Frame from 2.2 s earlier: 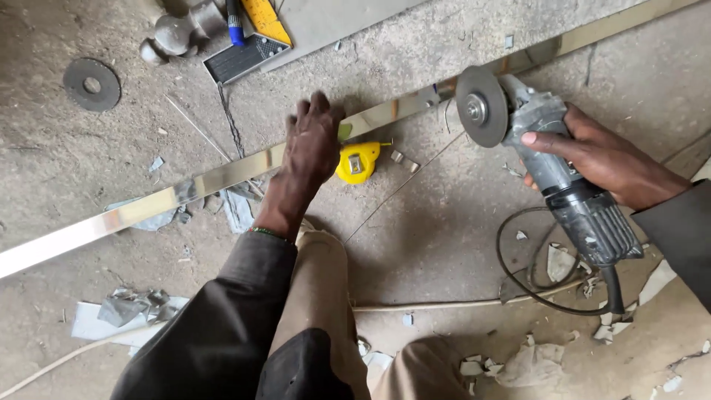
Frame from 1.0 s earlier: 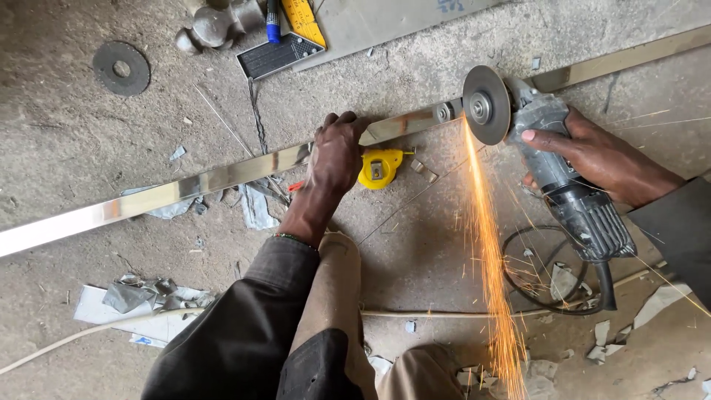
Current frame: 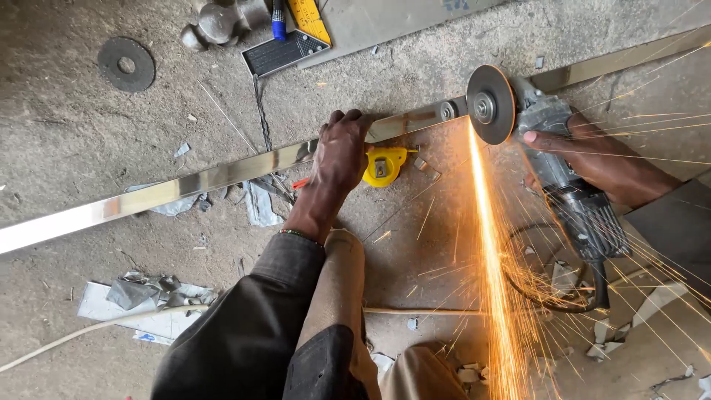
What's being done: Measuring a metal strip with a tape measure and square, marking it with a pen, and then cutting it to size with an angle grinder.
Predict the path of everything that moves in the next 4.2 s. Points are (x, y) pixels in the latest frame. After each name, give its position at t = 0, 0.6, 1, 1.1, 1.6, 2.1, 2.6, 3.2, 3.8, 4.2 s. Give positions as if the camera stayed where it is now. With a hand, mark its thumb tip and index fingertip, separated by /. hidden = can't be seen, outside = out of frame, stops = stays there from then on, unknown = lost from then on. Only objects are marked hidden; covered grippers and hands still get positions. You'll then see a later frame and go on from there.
grey angle grinder: (554, 164) (547, 161) (550, 160) (549, 168) (574, 185) (552, 174) (551, 158) (554, 166) (553, 158) (550, 165)
long shiny metal strip: (283, 158) (277, 160) (279, 159) (279, 159) (298, 154) (289, 153) (287, 155) (287, 156) stops
left hand: (359, 144)/(381, 113) (355, 144)/(379, 115) (362, 146)/(381, 114) (360, 142)/(380, 118) (353, 134)/(384, 113) (349, 130)/(378, 112) (351, 131)/(378, 115) (350, 133)/(379, 117) stops
right hand: (530, 136)/(522, 111) (523, 133)/(522, 107) (526, 130)/(540, 95) (529, 140)/(534, 112) (557, 155)/(553, 122) (532, 146)/(532, 112) (533, 129)/(531, 88) (527, 134)/(521, 106) (527, 126)/(529, 93) (523, 136)/(521, 105)

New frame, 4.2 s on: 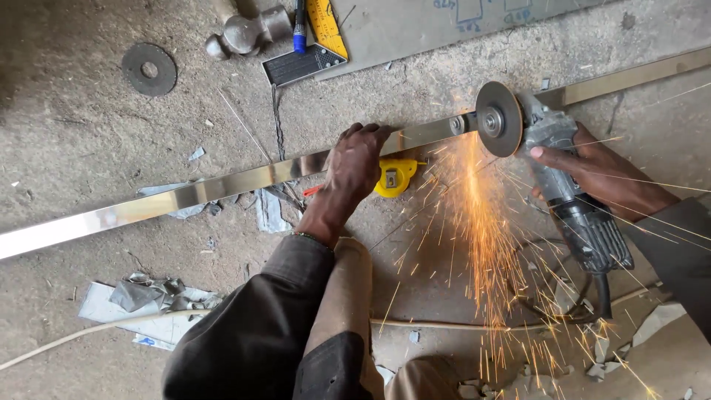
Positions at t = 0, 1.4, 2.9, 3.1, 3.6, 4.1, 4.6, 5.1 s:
grey angle grinder: (561, 182) (557, 193) (555, 185) (555, 173) (552, 181) (564, 162) (569, 160) (573, 208)
left hand: (363, 149)/(396, 129) (349, 152)/(385, 128) (357, 147)/(390, 126) (355, 148)/(386, 128) (355, 152)/(390, 131) (611, 214)/(557, 192) (629, 232)/(581, 204) (564, 273)/(563, 242)
right hand: (536, 153)/(533, 123) (541, 162)/(544, 131) (530, 154)/(526, 130) (529, 145)/(521, 128) (530, 153)/(530, 127) (598, 140)/(547, 151) (544, 253)/(601, 211) (568, 220)/(567, 217)

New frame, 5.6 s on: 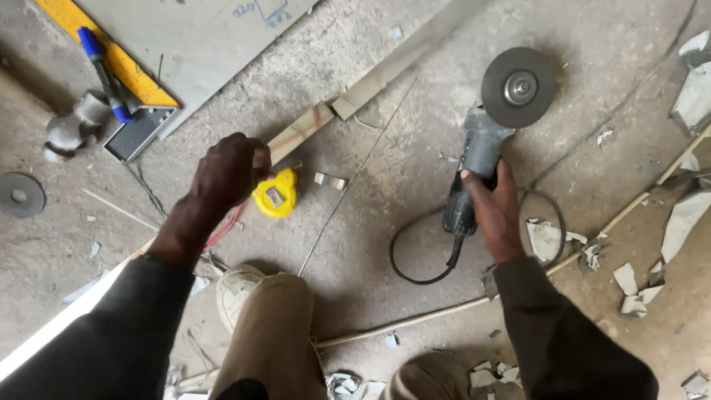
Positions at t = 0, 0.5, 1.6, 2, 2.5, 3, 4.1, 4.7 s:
long shiny metal strip: (167, 228) (172, 157) (235, 142) (180, 190) stops
yellow tape measure: (276, 194) (276, 194) (276, 194) (276, 194) (255, 194) (236, 150) (217, 219) (190, 231)
left hand: (270, 179)/(265, 163) (289, 55)/(298, 59) (162, 128)/(159, 119) (150, 123)/(149, 111) (236, 179)/(237, 154) (191, 110)/(229, 125) (209, 159)/(224, 187) (207, 173)/(213, 203)
right hand: (459, 170)/(485, 153) (430, 264)/(425, 250) (258, 74)/(242, 71) (205, 113)/(190, 110) (241, 207)/(222, 163) (191, 87)/(197, 91) (230, 83)/(228, 108) (387, 3)/(380, 10)

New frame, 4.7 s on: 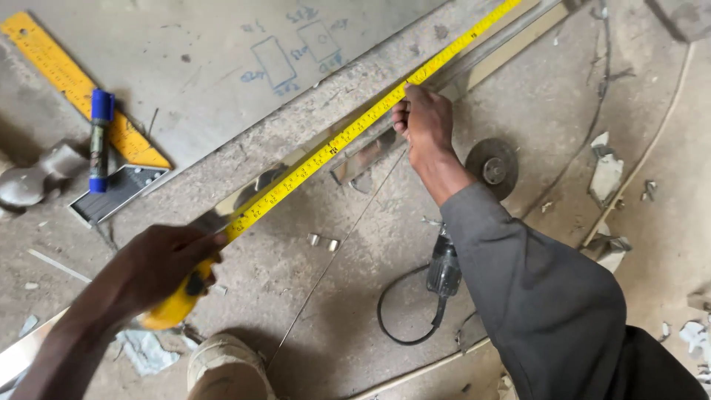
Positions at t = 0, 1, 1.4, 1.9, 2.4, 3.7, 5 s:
yellow tape measure: (178, 296) (103, 326) (75, 333) (66, 350) (28, 364) (39, 339) (123, 380)
blue marker pen: (99, 140) (99, 140) (99, 140) (100, 135) (111, 232) (243, 237) (322, 169)
left hand: (221, 239)/(221, 269) (158, 273)/(156, 305) (132, 270)/(131, 307) (115, 279)/(115, 305) (74, 307)/(107, 272) (92, 265)/(113, 265) (166, 310)/(175, 316)
right hand: (404, 90)/(397, 95) (371, 115)/(361, 125) (359, 114)/(353, 137) (92, 141)/(96, 133) (74, 253)/(85, 248) (210, 249)/(204, 258) (277, 156)/(306, 163)

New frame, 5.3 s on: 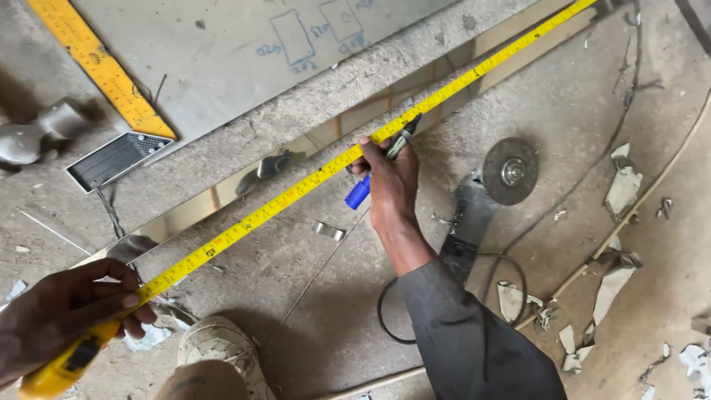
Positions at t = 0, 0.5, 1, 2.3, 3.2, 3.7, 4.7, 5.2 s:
yellow tape measure: (67, 362) (25, 367) outside outside outside outside (52, 284) outside
blue marker pen: (384, 160) (317, 190) (287, 206) (345, 137) (220, 164) (223, 163) (152, 241) (158, 180)
left hand: (137, 302)/(135, 297) (82, 310)/(106, 321) (67, 301)/(88, 321) (65, 272)/(46, 319) (62, 278)/(55, 306) (64, 278)/(54, 310) outside/(105, 175) outside/(42, 193)
right hand: (365, 139)/(380, 150) (292, 169)/(303, 175) (262, 185)/(273, 186) (322, 127)/(315, 93) (176, 203)/(191, 196) (176, 202)/(188, 195) (95, 200)/(82, 178) (109, 144)/(118, 120)

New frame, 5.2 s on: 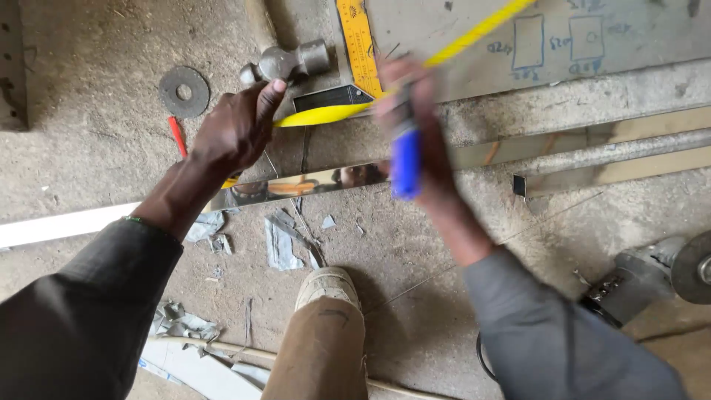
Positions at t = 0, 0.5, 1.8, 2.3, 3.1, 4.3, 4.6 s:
long shiny metal strip: (328, 180) (328, 180) (328, 180) (328, 180) (328, 180) (334, 174) (344, 181)
yellow tape measure: (226, 176) (131, 148) (163, 153) stops
blue marker pen: (404, 139) (431, 112) (579, 150) (705, 139) (558, 160) (527, 156) (545, 148)
yellow and black try square: (360, 56) (360, 56) (435, 119) (476, 102) (469, 105) (436, 127) (453, 128)
left hand: (275, 85)/(280, 111) (194, 80)/(194, 104) (416, 210)/(434, 178) (441, 187)/(478, 149) (440, 186)/(472, 151) (409, 204)/(433, 176) (423, 204)/(459, 171)
right hand: (397, 94)/(397, 73) (438, 100)/(430, 75) (563, 141)/(609, 123) (632, 144)/(604, 130) (527, 152)/(524, 131) (536, 147)/(522, 139) (521, 157)/(544, 126)

